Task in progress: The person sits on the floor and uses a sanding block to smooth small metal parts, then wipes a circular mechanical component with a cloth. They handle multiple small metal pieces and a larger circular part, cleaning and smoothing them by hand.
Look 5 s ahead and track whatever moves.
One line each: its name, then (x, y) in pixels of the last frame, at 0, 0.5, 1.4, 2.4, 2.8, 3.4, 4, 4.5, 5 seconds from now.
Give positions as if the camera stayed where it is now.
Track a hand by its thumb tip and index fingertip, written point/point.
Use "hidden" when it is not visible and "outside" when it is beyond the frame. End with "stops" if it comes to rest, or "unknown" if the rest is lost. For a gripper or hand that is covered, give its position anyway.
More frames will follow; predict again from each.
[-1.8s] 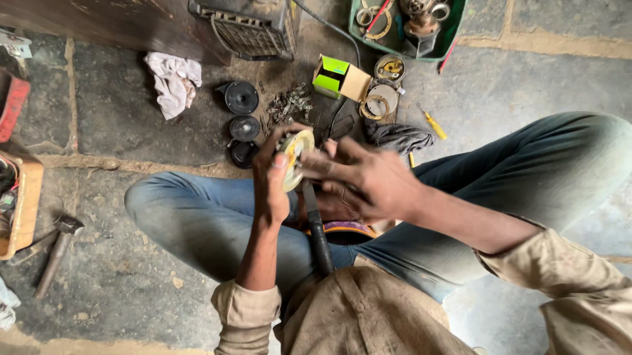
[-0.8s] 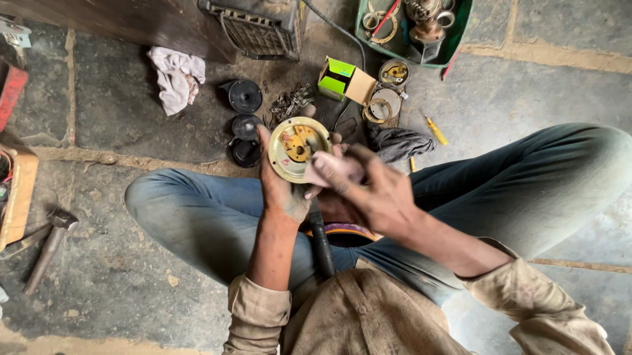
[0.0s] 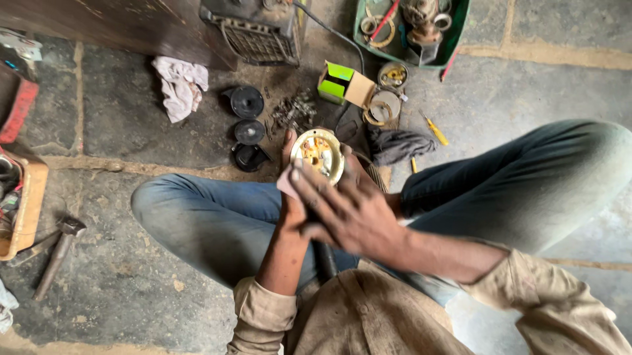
round metal horn housing: (317, 158) (315, 147) hidden hidden (312, 166) (296, 151) (291, 139) (293, 146) (316, 208)
reddish sandpaper piece: (287, 181) (294, 168) hidden (311, 109) (321, 112) (305, 154) (302, 188) (291, 195) hidden
left hand: (288, 137)/(316, 138) (285, 137)/(328, 143) (302, 158)/(308, 123) (305, 148)/(313, 133) (283, 148)/(304, 138) (276, 145)/(277, 127) (261, 134)/(276, 119) (258, 141)/(280, 109) (318, 270)/(337, 175)
right hand: (302, 229)/(302, 166) (306, 237)/(305, 164) (299, 171)/(311, 116) (303, 151)/(319, 97) (317, 178)/(331, 121) (305, 198)/(317, 143) (329, 208)/(311, 166) (332, 206)/(304, 177) (382, 169)/(371, 137)

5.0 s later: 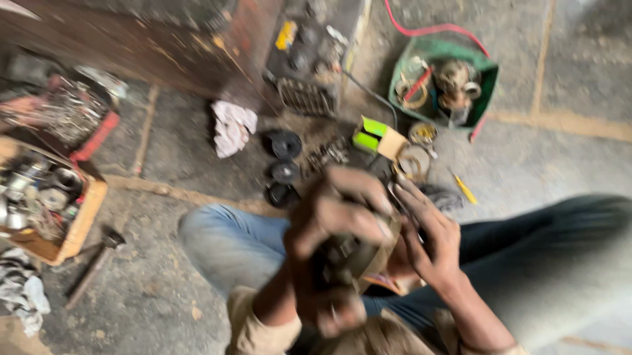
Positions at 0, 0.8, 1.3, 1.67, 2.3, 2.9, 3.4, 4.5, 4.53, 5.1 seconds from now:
round metal horn housing: (354, 251) (356, 205) (351, 205) (343, 203) (344, 206) (327, 209) (349, 211) (347, 232) (347, 233) (332, 232)
dark gray cloth: (441, 199) (441, 199) (441, 199) (441, 199) (441, 199) (441, 199) (441, 199) (402, 179) (400, 181) (399, 176)
left hand: (352, 308)/(373, 223) (359, 208)/(365, 182) (346, 194)/(356, 182) (339, 191)/(352, 179) (343, 193)/(353, 183) (312, 200)/(332, 177) (337, 195)/(353, 186) (331, 208)/(350, 206) (332, 209)/(352, 206) (326, 220)/(350, 195)
right hand: (409, 220)/(401, 189) (365, 254)/(350, 218) (352, 250)/(344, 220) (366, 249)/(348, 213) (369, 250)/(346, 220) (375, 246)/(359, 227) (423, 169)/(418, 158) (427, 189)/(417, 178) (423, 191)/(413, 180) (404, 185)/(404, 182)

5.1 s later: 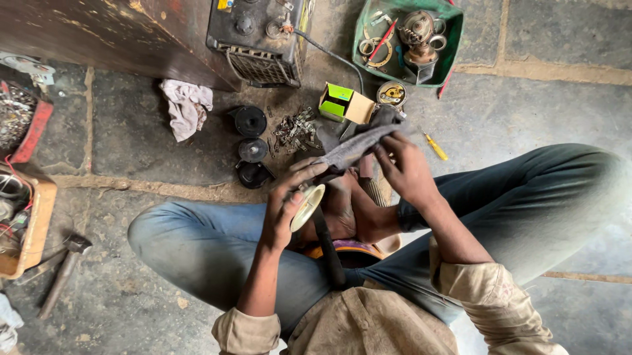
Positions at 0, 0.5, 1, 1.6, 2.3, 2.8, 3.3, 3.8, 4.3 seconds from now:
round metal horn housing: (306, 207) (297, 215) (274, 210) (277, 205) (303, 194) (292, 195) stops
dark gray cloth: (360, 145) (342, 196) (323, 189) (319, 197) (347, 206) (358, 227) (333, 236) (339, 210) (330, 203)
left hand: (298, 196)/(321, 167) (287, 208)/(320, 189) (260, 199)/(293, 179) (255, 189)/(294, 168) (274, 181)/(307, 171) (263, 176)/(306, 159) (285, 188)/(314, 162) (271, 188)/(301, 159) (272, 185)/(293, 160)
right hand: (376, 150)/(376, 147) (349, 187)/(348, 155) (366, 195)/(372, 182) (370, 181)/(364, 186) (361, 197)/(343, 187) (335, 226)/(322, 197) (314, 245)/(305, 216) (325, 227)/(322, 194) (327, 222)/(319, 204)

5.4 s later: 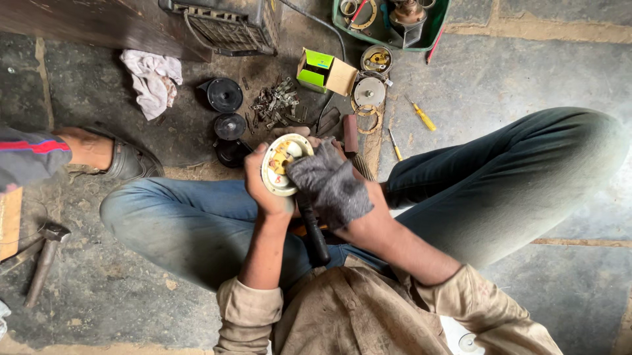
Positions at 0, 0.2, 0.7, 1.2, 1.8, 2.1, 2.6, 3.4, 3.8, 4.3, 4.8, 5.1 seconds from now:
round metal horn housing: (286, 165) (282, 164) (272, 169) (294, 162) (313, 156) (331, 149) (313, 170) (315, 167) (313, 165) (285, 162) (261, 150) (271, 142)
dark gray cloth: (330, 183) (321, 189) (312, 193) (340, 164) (342, 165) (361, 171) (340, 154) (335, 138) (333, 130) (313, 153) (351, 102) (373, 100)
left hand: (261, 147)/(302, 132) (253, 147)/(292, 131) (245, 156)/(272, 130) (260, 144)/(307, 127) (314, 171)/(301, 125) (337, 183)/(298, 130) (303, 166)/(324, 139) (292, 152)/(313, 133) (291, 149)/(308, 136) (258, 147)/(278, 131) (229, 146)/(261, 112) (240, 139)/(274, 107)
right hand: (324, 214)/(318, 196) (319, 222)/(315, 208) (309, 219)/(307, 205) (334, 196)/(326, 180) (347, 179)/(351, 141) (366, 170)/(353, 151) (345, 181)/(339, 155) (345, 152)/(331, 157) (342, 147)/(332, 145) (320, 168)/(323, 155) (433, 91)/(450, 74) (353, 126)/(371, 121)

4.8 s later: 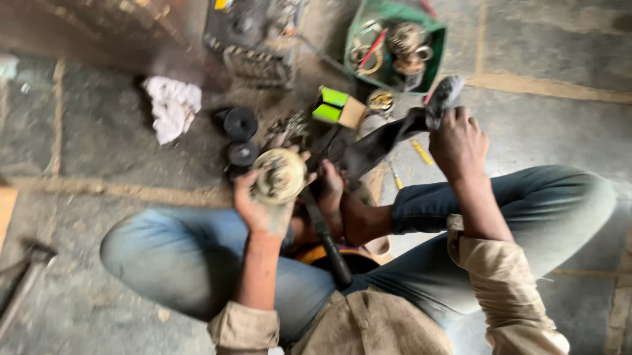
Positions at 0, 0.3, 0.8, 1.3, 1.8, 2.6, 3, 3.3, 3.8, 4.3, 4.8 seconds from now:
round metal horn housing: (278, 176) (287, 168) (281, 164) (292, 173) (306, 181) (312, 182) (307, 181) (316, 186) (316, 186) (318, 187) (319, 191)
reddish sandpaper piece: hidden hidden hidden (331, 166) (345, 175) (379, 142) (372, 149) (379, 153) (353, 156) (358, 164) (362, 203)
dark gray cloth: (395, 133) (416, 132) stops
left hand: (249, 170)/(279, 141) (259, 164)/(290, 136) (257, 161)/(287, 130) (277, 163)/(295, 149) (295, 169)/(313, 155) (315, 181)/(330, 165) (302, 172)/(321, 147) (311, 175)/(333, 147) (310, 174)/(328, 158) (311, 177)/(329, 165) (319, 182)/(338, 159)
right hand: (429, 130)/(445, 116) (351, 158)/(367, 154) (360, 147)/(364, 140) (356, 170)/(344, 155) (352, 194)/(345, 181) (381, 176)/(371, 174) (375, 154)/(373, 146) (380, 160)/(371, 139) (367, 171)/(363, 160) (357, 181)/(363, 160) (371, 206)/(364, 200)

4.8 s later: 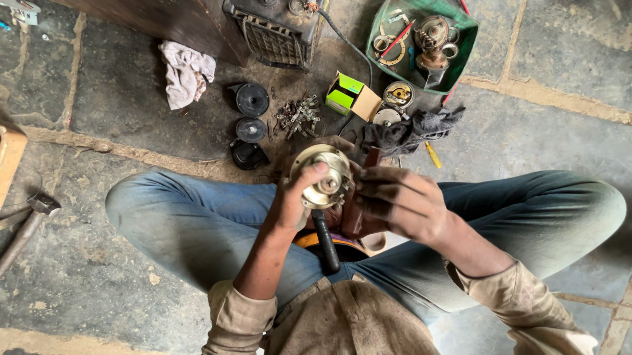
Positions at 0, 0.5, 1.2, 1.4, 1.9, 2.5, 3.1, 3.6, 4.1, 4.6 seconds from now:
round metal horn housing: (321, 177) (328, 172) (328, 182) (328, 180) (326, 173) (328, 178) (327, 177) (326, 177) (315, 165) (323, 168)
reddish sandpaper piece: (361, 192) (361, 194) (370, 188) (376, 177) (368, 195) (372, 192) (366, 196) (398, 154) (399, 155) (357, 199)
left hand: (321, 167)/(344, 147) (331, 165)/(348, 145) (329, 175)/(342, 157) (330, 175)/(350, 154) (324, 171)/(348, 145) (336, 177)/(351, 157) (329, 174)/(351, 150) (328, 173)/(347, 149) (310, 160)/(331, 138) (320, 167)/(333, 156)
right hand: (371, 199)/(365, 192) (380, 179)/(367, 178) (385, 193)/(376, 190) (374, 198)/(371, 192) (377, 203)/(375, 196) (379, 211)/(372, 202) (367, 206)/(370, 197) (376, 204)/(372, 185) (404, 173)/(393, 156) (368, 192)/(366, 192)

